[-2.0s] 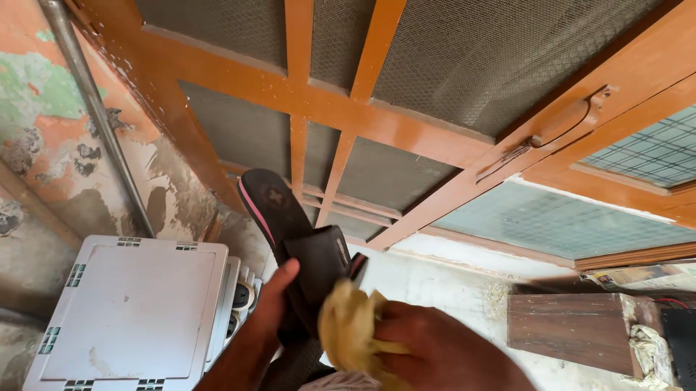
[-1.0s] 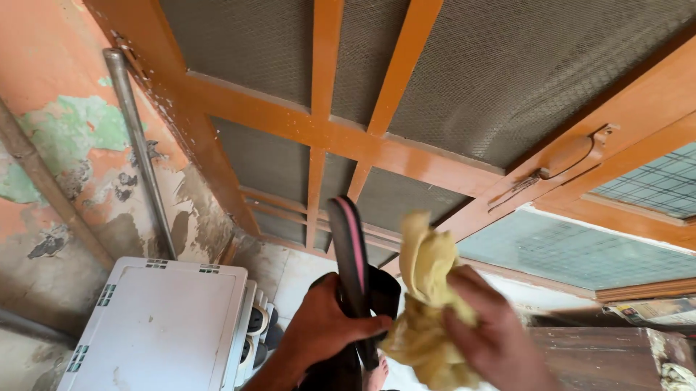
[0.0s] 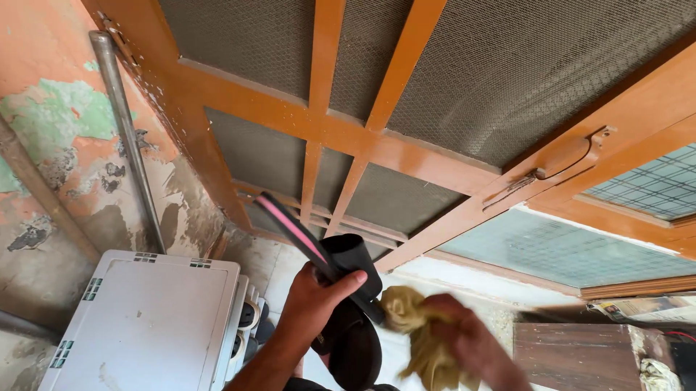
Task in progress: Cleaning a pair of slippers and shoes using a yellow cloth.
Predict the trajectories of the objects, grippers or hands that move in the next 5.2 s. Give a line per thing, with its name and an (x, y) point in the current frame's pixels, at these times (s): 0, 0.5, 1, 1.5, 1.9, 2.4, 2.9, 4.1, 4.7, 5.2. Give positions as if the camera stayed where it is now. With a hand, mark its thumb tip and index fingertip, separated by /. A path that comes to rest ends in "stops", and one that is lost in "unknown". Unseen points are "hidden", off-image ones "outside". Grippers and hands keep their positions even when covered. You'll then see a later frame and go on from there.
yellow cloth: (424, 331) (422, 355) (449, 319) (418, 328) (406, 330) (411, 339) (400, 362) (422, 350) (491, 264) (425, 255)
pair of black slippers with pink stripe: (343, 291) (342, 294) (343, 294) (342, 299) (334, 300) (347, 305) (342, 301) (348, 293) (385, 308) (395, 319)
left hand: (361, 278)/(353, 266) (353, 276)/(350, 271) (348, 262)/(342, 261) (369, 272)/(353, 275) (354, 271)/(348, 273) (355, 277)/(356, 286) (351, 267)/(357, 279) (350, 270)/(355, 267) (377, 390)/(396, 304) (360, 390)/(404, 320)
right hand: (442, 329)/(424, 311) (415, 337)/(406, 326) (447, 338)/(449, 302) (421, 388)/(403, 364) (410, 349)/(411, 303) (418, 372)/(406, 354) (419, 382)/(408, 366) (456, 381)/(424, 349) (489, 263)/(492, 239) (428, 284)/(421, 253)

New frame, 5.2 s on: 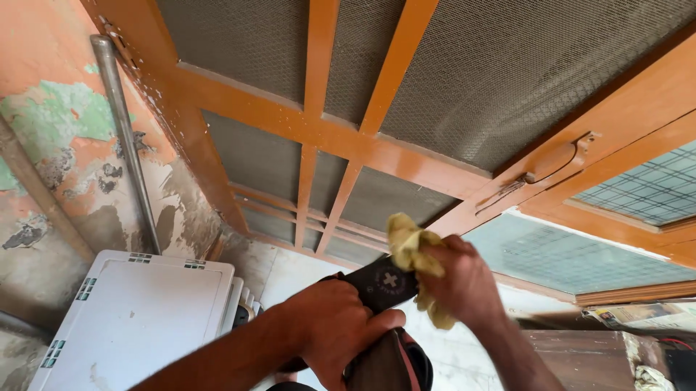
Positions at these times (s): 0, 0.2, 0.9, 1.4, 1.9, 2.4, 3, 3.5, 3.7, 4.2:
yellow cloth: (418, 258) (382, 271) (442, 359) (402, 376) (363, 380) (392, 373) (388, 384) outside outside (390, 388)
pair of black slippers with pink stripe: (386, 320) (384, 344) (370, 323) (353, 304) (348, 298) (276, 329) (247, 317) (239, 324) (236, 326) (230, 320)
left hand: (350, 390)/(395, 322) (354, 382)/(389, 309) (358, 378)/(378, 330) (321, 340)/(362, 305) (335, 360)/(315, 337) (239, 346)/(238, 344) (225, 360)/(231, 344) (250, 377)/(265, 351) (220, 376)/(243, 353) (230, 357)/(248, 331)
right hand: (420, 287)/(413, 257) (404, 302)/(401, 272) (418, 369)/(398, 339) (384, 356)/(385, 334) (349, 353)/(356, 339) (390, 353)/(393, 350) (388, 374)/(392, 367) (393, 385)/(397, 376) (396, 390)/(401, 380) (390, 382)/(394, 373)

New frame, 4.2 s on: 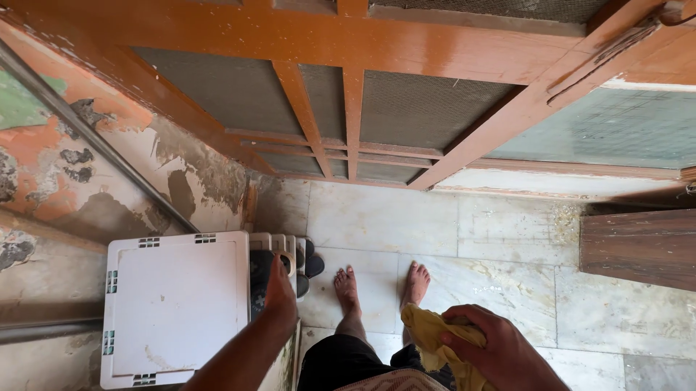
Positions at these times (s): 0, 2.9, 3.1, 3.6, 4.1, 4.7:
yellow cloth: (440, 341) (374, 300) (382, 289) (444, 239) (494, 304) (492, 285)
pair of black shoes with cream soles: (286, 266) (292, 272) (319, 279) (355, 278) (416, 294) (416, 303)
left hand: (273, 313)/(286, 283) (300, 269)/(287, 276) (342, 273)/(328, 281) (362, 283)/(354, 282) (392, 300)/(377, 292) (393, 295)/(374, 282)
right hand: (440, 337)/(444, 321) (389, 305)/(392, 265) (390, 283)/(392, 246) (464, 233)/(461, 216) (506, 277)/(452, 252) (469, 328)/(451, 245)

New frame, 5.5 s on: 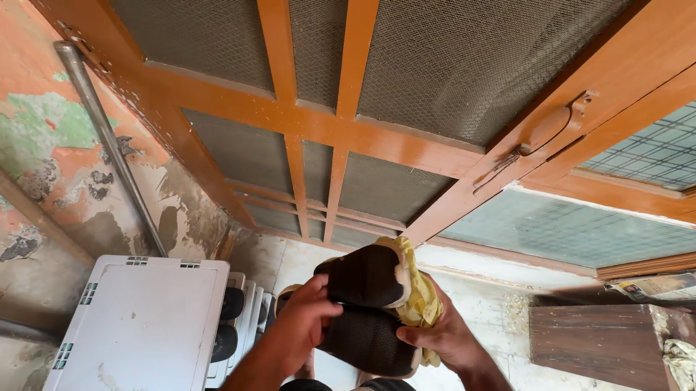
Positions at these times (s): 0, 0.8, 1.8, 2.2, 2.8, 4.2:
yellow cloth: (419, 299) (344, 285) (351, 282) (349, 301) (353, 313) (445, 324)
pair of black shoes with cream soles: (362, 307) (302, 291) (293, 296) (297, 298) (299, 301) (277, 263)
left hand: (338, 309)/(337, 282) (329, 284)/(323, 288) (331, 343)/(318, 338) (331, 356)/(318, 350) (323, 350)/(311, 345) (281, 232)/(284, 246)
right hand: (396, 335)/(397, 272) (370, 320)/(369, 287) (367, 313)/(362, 296) (377, 324)/(369, 322) (383, 320)/(367, 313) (456, 324)/(450, 314)

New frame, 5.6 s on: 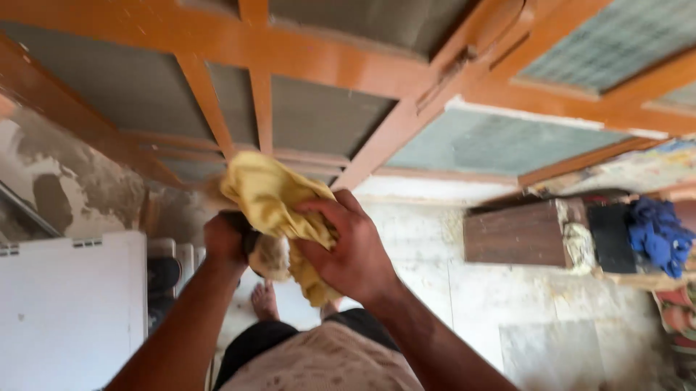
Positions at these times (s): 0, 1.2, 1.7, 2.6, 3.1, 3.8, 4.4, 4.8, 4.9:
yellow cloth: (281, 212) (269, 227) (276, 203) (319, 225) (303, 297) (351, 222) (315, 208) (285, 305) (315, 266)
pair of black shoes with cream soles: (256, 239) (270, 257) (240, 238) (235, 241) (247, 252) (252, 228) (247, 233) (226, 197) (226, 195)
left hand: (240, 216)/(243, 221) (264, 219)/(261, 224) (253, 216)/(250, 230) (260, 240)/(240, 234) (256, 251)/(235, 245) (244, 241)/(228, 235) (265, 232)/(237, 229) (204, 210)/(200, 190) (197, 207)/(196, 184)
right hand: (301, 243)/(301, 208) (313, 262)/(299, 249) (309, 258)/(290, 232) (313, 244)/(318, 216) (313, 321)/(293, 294) (348, 246)/(353, 203) (302, 239)/(314, 186) (309, 331)/(281, 303) (324, 295)/(317, 253)

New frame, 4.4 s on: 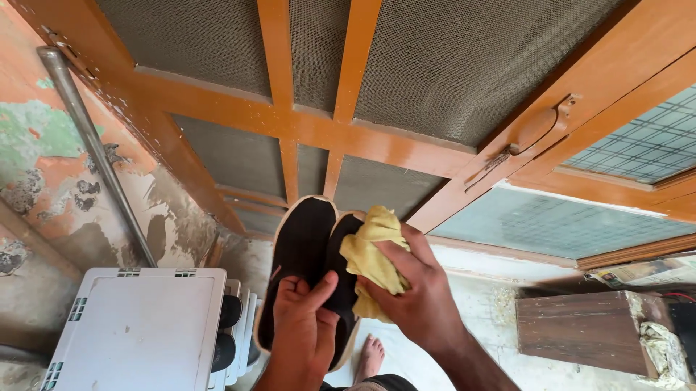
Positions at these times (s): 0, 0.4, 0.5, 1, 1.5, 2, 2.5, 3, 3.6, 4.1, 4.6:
yellow cloth: (375, 258) (340, 341) (370, 308) (342, 321) (344, 295) (370, 269) (362, 286) (326, 328) (358, 309) (312, 276) (368, 276)
pair of black shoes with cream soles: (315, 274) (305, 243) (306, 241) (296, 237) (309, 242) (311, 245) (292, 255) (295, 276) (304, 293) (285, 306) (306, 300)
left hand: (329, 275)/(307, 270) (289, 251)/(286, 235) (285, 248)/(285, 231) (282, 252)/(281, 232) (293, 253)/(291, 234) (304, 258)/(302, 240) (291, 264)/(283, 257) (296, 292)/(290, 270) (324, 293)/(327, 286) (343, 319)/(349, 307) (339, 324)/(349, 295)
right hand: (362, 283)/(376, 241) (359, 370)/(338, 338) (376, 336)/(374, 296) (350, 375)/(333, 347) (343, 330)/(346, 315) (361, 306)/(366, 270) (361, 328)/(356, 286) (331, 356)/(318, 311) (361, 329)/(345, 290) (311, 296)/(300, 257) (369, 284)/(363, 248)

